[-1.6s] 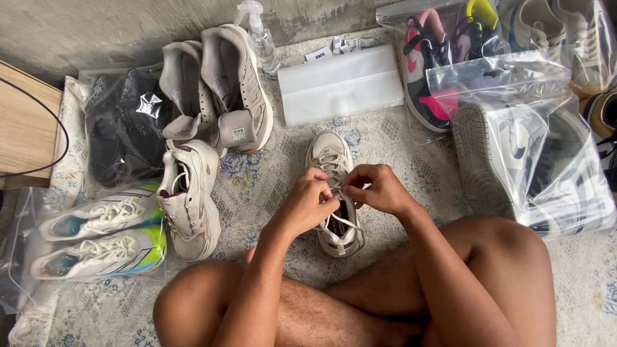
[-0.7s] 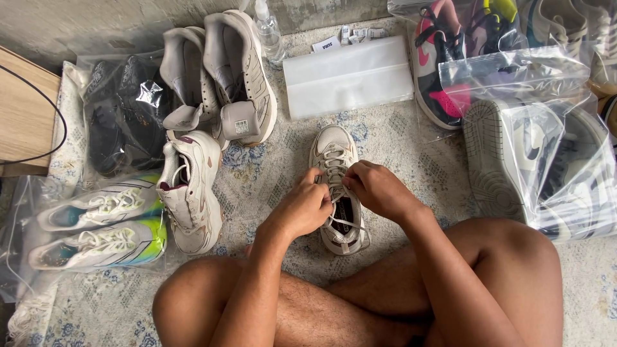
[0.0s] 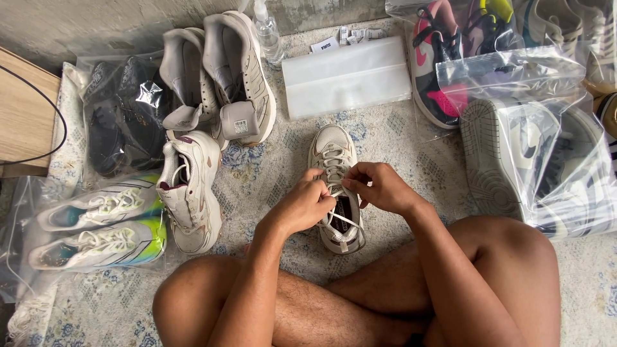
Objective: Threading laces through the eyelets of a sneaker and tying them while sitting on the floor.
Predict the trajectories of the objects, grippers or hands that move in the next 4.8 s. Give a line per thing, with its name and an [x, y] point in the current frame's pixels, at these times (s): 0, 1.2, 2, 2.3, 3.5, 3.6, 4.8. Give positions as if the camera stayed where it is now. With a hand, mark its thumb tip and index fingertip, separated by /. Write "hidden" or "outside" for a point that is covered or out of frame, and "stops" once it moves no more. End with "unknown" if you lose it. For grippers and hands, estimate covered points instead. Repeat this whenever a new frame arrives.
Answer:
white shoelace: [337, 195] [322, 202] [329, 197] [331, 198] [360, 186] [361, 184] [333, 179]
left hand: [328, 204]/[323, 210] [300, 208]/[314, 187] [317, 198]/[313, 207] [316, 200]/[312, 210] [327, 201]/[330, 198] [334, 202]/[334, 199] [316, 129]/[317, 128]
right hand: [347, 185]/[348, 184] [344, 204]/[340, 200] [340, 203]/[335, 203] [337, 207]/[341, 204] [388, 181]/[385, 180] [388, 176]/[386, 175] [362, 136]/[361, 130]

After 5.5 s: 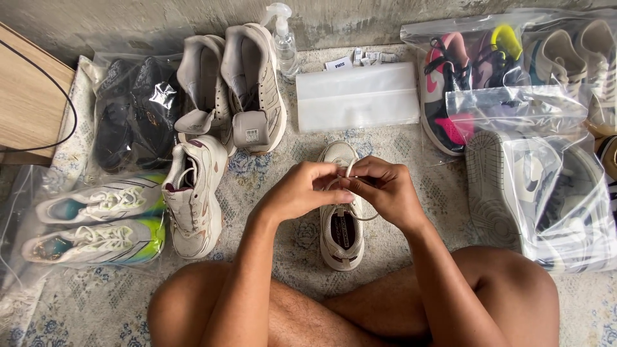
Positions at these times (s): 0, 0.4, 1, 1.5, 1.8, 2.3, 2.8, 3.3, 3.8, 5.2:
white shoelace: [345, 191] [352, 194] [362, 204] [360, 195] [359, 198] [350, 189] [353, 187] [349, 187] [358, 197] [350, 200]
left hand: [350, 197]/[349, 188] [347, 188]/[347, 198] [377, 147]/[379, 145] [371, 138]/[376, 128] [374, 136]/[377, 125] [369, 127]/[373, 120] [364, 132]/[374, 121] [361, 135]/[369, 120] [330, 192]/[336, 191] [329, 207]/[328, 209]
right hand: [345, 183]/[344, 178] [358, 186]/[353, 183] [406, 147]/[394, 142] [372, 153]/[366, 147] [368, 153]/[361, 150] [356, 156]/[349, 153] [368, 151]/[363, 141] [364, 156]/[360, 145] [384, 149]/[378, 144] [359, 207]/[359, 204]

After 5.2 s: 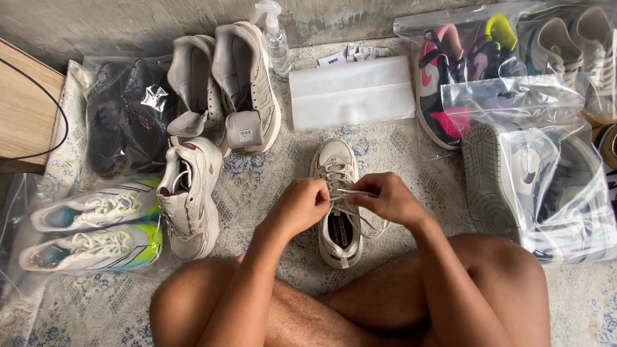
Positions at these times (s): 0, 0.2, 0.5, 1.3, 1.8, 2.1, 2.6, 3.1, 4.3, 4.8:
white shoelace: [345, 196] [346, 202] [350, 205] [350, 210] [351, 204] [362, 196] [348, 196] [352, 195] [350, 179] [338, 174]
left hand: [325, 204]/[324, 206] [322, 200]/[322, 200] [327, 199]/[333, 198] [337, 199]/[334, 199] [335, 198]/[335, 197] [349, 173]/[359, 158] [354, 155]/[353, 152] [357, 159]/[356, 151] [350, 135]/[347, 128] [345, 130]/[344, 120]
right hand: [354, 202]/[354, 199] [358, 207]/[365, 219] [357, 208]/[358, 208] [371, 222]/[379, 226] [368, 199]/[355, 199] [380, 158]/[378, 145] [353, 166]/[357, 160] [360, 161]/[362, 159] [354, 165]/[346, 182] [337, 183]/[327, 183]

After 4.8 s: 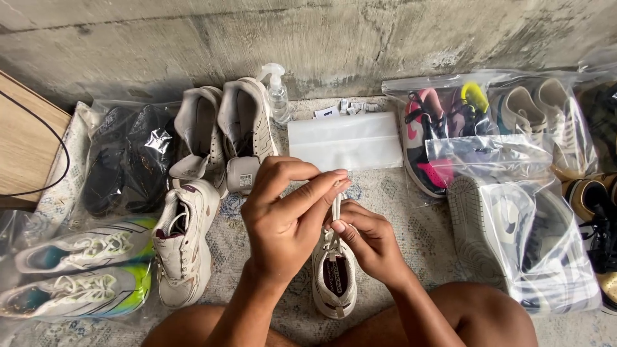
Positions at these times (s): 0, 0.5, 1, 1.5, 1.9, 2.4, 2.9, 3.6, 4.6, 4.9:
white shoelace: [335, 220] [334, 217] [333, 218] [327, 215] [334, 221] [329, 251] stops
left hand: [342, 182]/[342, 175] [343, 183]/[341, 174] [342, 180]/[340, 171] [323, 167]/[323, 156] [345, 187]/[345, 179] [327, 241]/[328, 243] [326, 232]/[322, 235] [325, 237]/[322, 239] [338, 240]/[326, 245] [335, 232]/[325, 240]
right hand: [333, 227]/[323, 227] [329, 239]/[323, 237] [328, 248]/[324, 244] [331, 250]/[328, 246] [332, 256]/[328, 250] [350, 236]/[343, 231] [346, 242]/[340, 238] [344, 238]/[345, 241] stops

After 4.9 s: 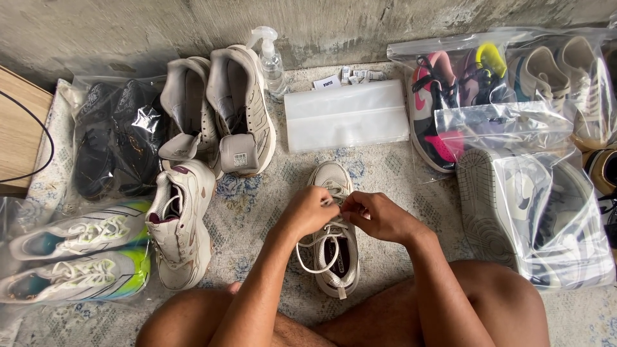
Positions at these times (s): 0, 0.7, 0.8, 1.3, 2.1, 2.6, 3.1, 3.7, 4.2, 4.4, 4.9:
left hand: [336, 211]/[326, 219] [326, 214]/[318, 217] [322, 217]/[316, 219] [322, 211]/[315, 213] [324, 211]/[324, 209] [323, 206]/[311, 211] [327, 203]/[310, 207] [331, 208]/[303, 213] stops
right hand: [350, 219]/[349, 216] [344, 212]/[350, 218] [343, 211]/[349, 218] [342, 215]/[349, 220] [349, 210]/[343, 212] [338, 209]/[345, 198] [329, 205]/[345, 199] [331, 206]/[348, 194] [334, 209]/[347, 197] stops

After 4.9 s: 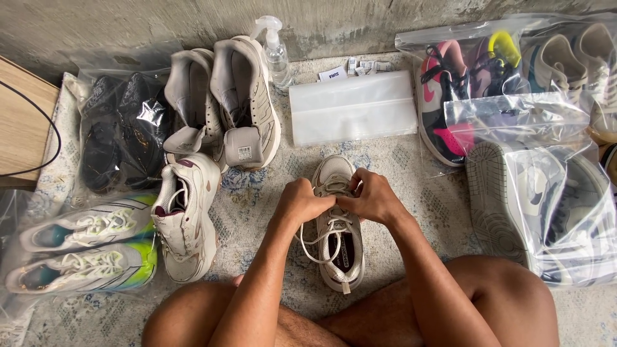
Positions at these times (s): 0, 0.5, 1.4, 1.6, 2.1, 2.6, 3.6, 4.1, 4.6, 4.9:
white shoelace: [332, 218] [332, 219] [332, 219] [332, 219] [332, 219] [336, 220] [333, 218] [354, 219] [345, 217] [343, 212]
left hand: [337, 203]/[311, 204] [339, 208]/[311, 207] [340, 211]/[314, 205] [339, 214]/[311, 206] [343, 208]/[315, 202] [335, 243]/[309, 208] [317, 169]/[343, 168] [330, 238]/[317, 244] [334, 235]/[324, 222] [337, 229]/[327, 229]
right hand: [340, 201]/[352, 193] [340, 207]/[353, 195] [340, 212]/[354, 199] [340, 210]/[355, 199] [341, 209]/[354, 199] [352, 237]/[362, 212] [357, 205]/[359, 231] [380, 193]/[380, 211] [359, 229]/[373, 234] [354, 221]/[363, 224]

